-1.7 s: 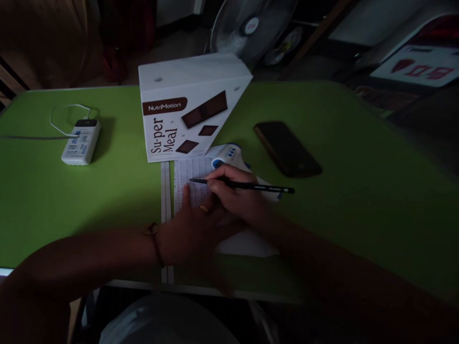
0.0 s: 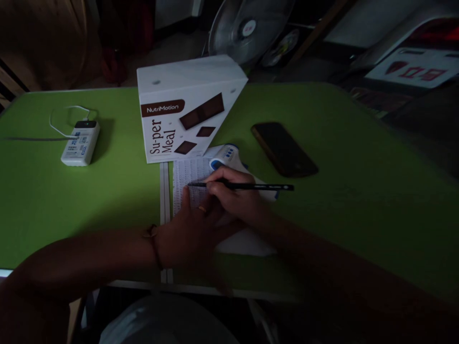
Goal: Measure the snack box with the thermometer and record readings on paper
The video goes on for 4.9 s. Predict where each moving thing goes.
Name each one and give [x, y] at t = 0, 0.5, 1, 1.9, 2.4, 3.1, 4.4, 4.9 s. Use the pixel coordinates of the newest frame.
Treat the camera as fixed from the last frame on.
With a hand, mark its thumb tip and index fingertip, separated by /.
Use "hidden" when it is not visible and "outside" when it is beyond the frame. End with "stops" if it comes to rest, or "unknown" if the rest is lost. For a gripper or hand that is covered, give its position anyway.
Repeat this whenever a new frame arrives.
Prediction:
left hand: [228, 283]/[247, 218] [227, 283]/[247, 216] [231, 288]/[247, 218] [227, 290]/[246, 217] [230, 292]/[247, 218] [225, 280]/[246, 218] [225, 284]/[246, 218] [222, 276]/[245, 219]

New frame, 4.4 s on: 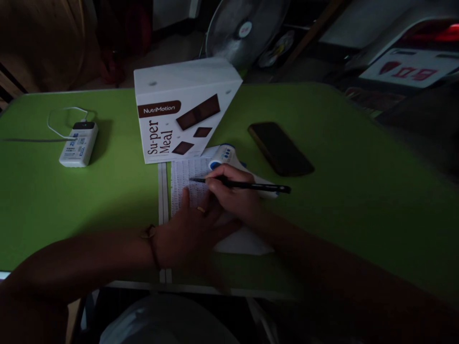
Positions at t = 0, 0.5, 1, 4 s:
white Super Meal snack box: [183, 111] [183, 111] [183, 111] [207, 134]
white and blue infrared thermometer: [230, 160] [230, 160] [230, 160] [237, 168]
black pen: [240, 184] [242, 184] [205, 215] [205, 215]
left hand: [224, 283]/[244, 217] [221, 275]/[243, 218] [198, 148]/[149, 74] [191, 162]/[179, 139]
right hand: [207, 179]/[207, 182] [209, 179]/[208, 182] [203, 194]/[181, 197] [218, 183]/[214, 187]

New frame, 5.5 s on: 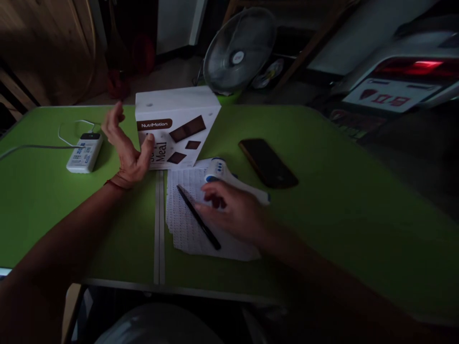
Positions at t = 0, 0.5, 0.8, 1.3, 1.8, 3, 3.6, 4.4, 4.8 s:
black pen: [199, 218] [228, 180] [232, 185] [240, 195] stops
left hand: [159, 142]/[127, 106] [235, 232]/[226, 238] [241, 267]/[234, 228] [249, 308]/[245, 223] [231, 297]/[247, 226] [237, 310]/[245, 227] [238, 315]/[245, 227] stops
right hand: [198, 203]/[199, 193] [222, 182]/[215, 168] unknown

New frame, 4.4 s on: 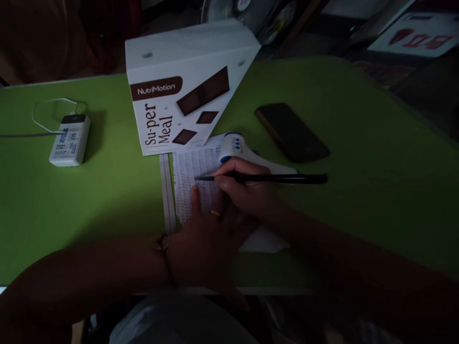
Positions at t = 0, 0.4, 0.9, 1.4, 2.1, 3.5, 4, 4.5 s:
right hand: [215, 177]/[214, 182] [217, 177]/[216, 180] [218, 177]/[219, 181] [215, 179]/[215, 182] [217, 180]/[218, 184] [215, 178]/[215, 175] [218, 169]/[218, 169] [217, 171]/[212, 169]

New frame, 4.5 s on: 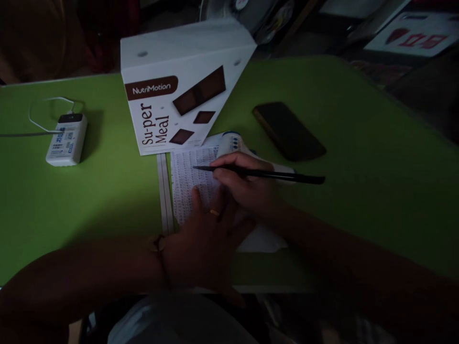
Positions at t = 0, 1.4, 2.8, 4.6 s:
black pen: [259, 173] [253, 171] [254, 172] [220, 217]
right hand: [214, 171]/[210, 169] [211, 169]/[211, 171] [212, 169]/[213, 173] [206, 181]/[188, 181]

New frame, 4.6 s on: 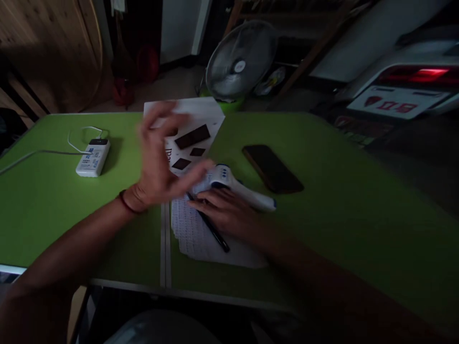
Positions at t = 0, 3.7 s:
white Super Meal snack box: [186, 132] [205, 147]
white and blue infrared thermometer: [235, 185] [221, 179]
left hand: [214, 176]/[184, 129] [188, 176]/[176, 154]
right hand: [205, 201]/[190, 199] [208, 190]/[207, 189]

